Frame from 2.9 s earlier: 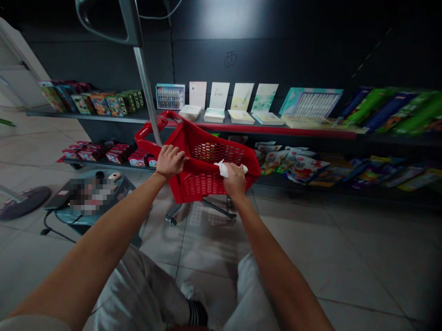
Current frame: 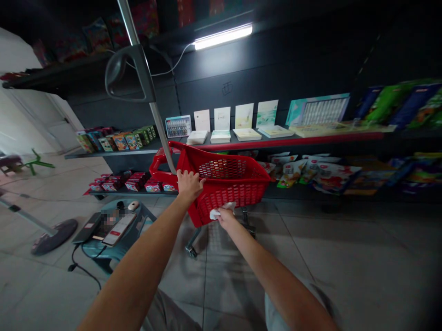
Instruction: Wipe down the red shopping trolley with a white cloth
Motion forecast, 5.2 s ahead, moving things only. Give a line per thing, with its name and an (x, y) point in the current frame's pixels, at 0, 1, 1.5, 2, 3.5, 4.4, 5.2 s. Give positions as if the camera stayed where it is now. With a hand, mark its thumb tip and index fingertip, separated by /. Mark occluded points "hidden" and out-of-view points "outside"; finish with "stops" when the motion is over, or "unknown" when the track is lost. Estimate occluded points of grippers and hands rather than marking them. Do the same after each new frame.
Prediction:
white cloth: (220, 211) (238, 193) (272, 192) (210, 210) (274, 191) (283, 188) (270, 195)
left hand: (205, 178)/(198, 180) (206, 178)/(200, 179) (207, 180)/(202, 180) (207, 180)/(202, 181) (194, 177)/(193, 181) (235, 187)/(221, 194) unknown
right hand: (218, 206)/(222, 202) (242, 190)/(247, 186) (255, 195)/(260, 186) (209, 205)/(215, 206) (293, 206)/(282, 189) (286, 179)/(289, 177) (277, 208)/(261, 193)

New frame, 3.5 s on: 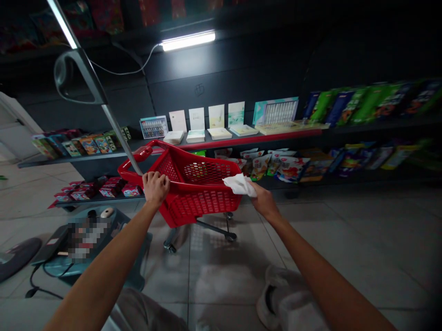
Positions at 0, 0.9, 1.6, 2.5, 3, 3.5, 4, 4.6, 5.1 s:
red shopping trolley: (190, 187) (188, 186) (188, 187) (186, 189) (186, 188) (187, 190) (192, 195) stops
white cloth: (240, 185) (247, 181) (236, 188) (239, 201) (240, 209) (236, 183) (237, 181) (237, 190) (236, 189)
left hand: (166, 177)/(167, 181) (206, 184)/(194, 191) unknown
right hand: (255, 196)/(246, 182) (249, 173)/(251, 171) (242, 199)/(230, 187) unknown

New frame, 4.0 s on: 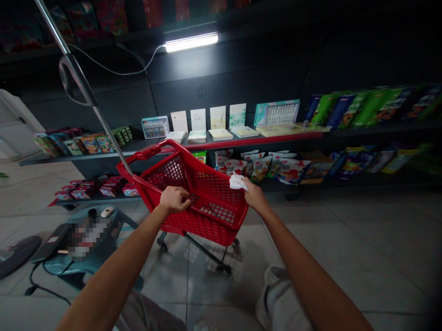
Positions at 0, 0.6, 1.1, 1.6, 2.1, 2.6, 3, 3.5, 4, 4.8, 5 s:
red shopping trolley: (192, 196) (192, 198) (194, 196) (196, 203) (204, 205) (206, 201) (204, 198) (202, 193) (199, 191) stops
white cloth: (238, 182) (238, 191) (236, 190) (226, 191) (225, 183) (228, 181) (225, 180) (222, 179) (219, 178) (214, 177) (215, 177)
left hand: (188, 200)/(184, 203) (178, 195)/(180, 179) (173, 197)/(157, 186) (169, 197)/(155, 184) (173, 191)/(167, 175) (181, 189)/(171, 171) (179, 186)/(171, 170) (178, 183)/(171, 167) (176, 181)/(168, 166) (173, 178)/(166, 164) (173, 178)/(167, 164)
right hand: (243, 190)/(238, 178) (248, 200)/(244, 195) (243, 200)/(238, 186) (238, 201)/(227, 185) (231, 192)/(226, 179) (232, 188)/(230, 177) (229, 190)/(229, 176) (226, 190)/(226, 177) (223, 188)/(225, 175) (218, 185)/(217, 174) (219, 185)/(217, 174)

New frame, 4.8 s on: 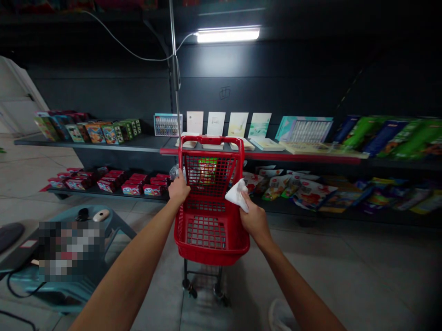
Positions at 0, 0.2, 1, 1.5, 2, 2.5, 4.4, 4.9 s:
red shopping trolley: (211, 205) (212, 207) (228, 207) (228, 207) (227, 206) (226, 206) (226, 201) (227, 201)
white cloth: (237, 195) (238, 195) (261, 179) (243, 154) (209, 160) (231, 167) hidden hidden
left hand: (185, 186)/(179, 169) (186, 187)/(180, 168) (201, 186)/(194, 169) stops
right hand: (241, 207)/(241, 191) (243, 206)/(241, 191) (268, 188)/(269, 175) (240, 160)/(241, 150) (211, 169)/(204, 162) (213, 173)/(219, 163) unknown

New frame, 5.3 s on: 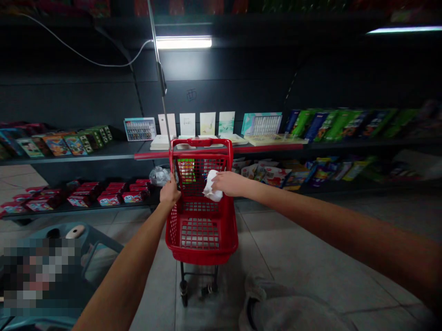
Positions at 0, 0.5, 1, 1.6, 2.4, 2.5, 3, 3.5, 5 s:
white cloth: hidden (204, 250) (221, 220) (239, 189) (191, 226) (213, 209) (253, 202) (209, 231) (249, 220)
left hand: (177, 191)/(171, 173) (182, 183)/(186, 177) (207, 253)/(206, 237) (168, 251)/(176, 250) (156, 241)/(162, 244) (154, 239)/(160, 241) (153, 236)/(159, 239) (159, 238)/(165, 243) (162, 217)/(167, 220)

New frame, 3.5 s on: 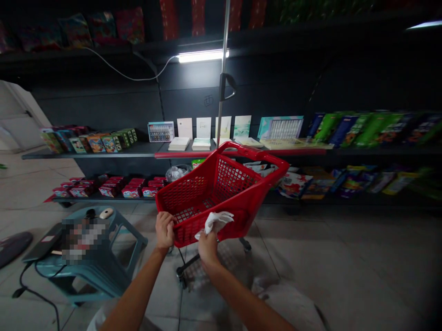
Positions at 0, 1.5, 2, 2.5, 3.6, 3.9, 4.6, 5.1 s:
red shopping trolley: (215, 197) (213, 197) (213, 194) (210, 193) (208, 192) (208, 192) (211, 193) (209, 199)
white cloth: (216, 222) (254, 216) (189, 229) (195, 220) (253, 204) (251, 199) (245, 183) (249, 193)
left hand: (172, 221)/(177, 227) (175, 204)/(179, 208) (200, 201)/(192, 210) (190, 198)/(186, 206) (190, 198)/(185, 208) (190, 198)/(185, 207) (193, 200)/(188, 209) (179, 199)/(177, 207)
right hand: (202, 232)/(202, 227) (244, 215)/(247, 212) (181, 228)/(186, 227) (189, 218)/(194, 217) (238, 217)/(248, 202) unknown

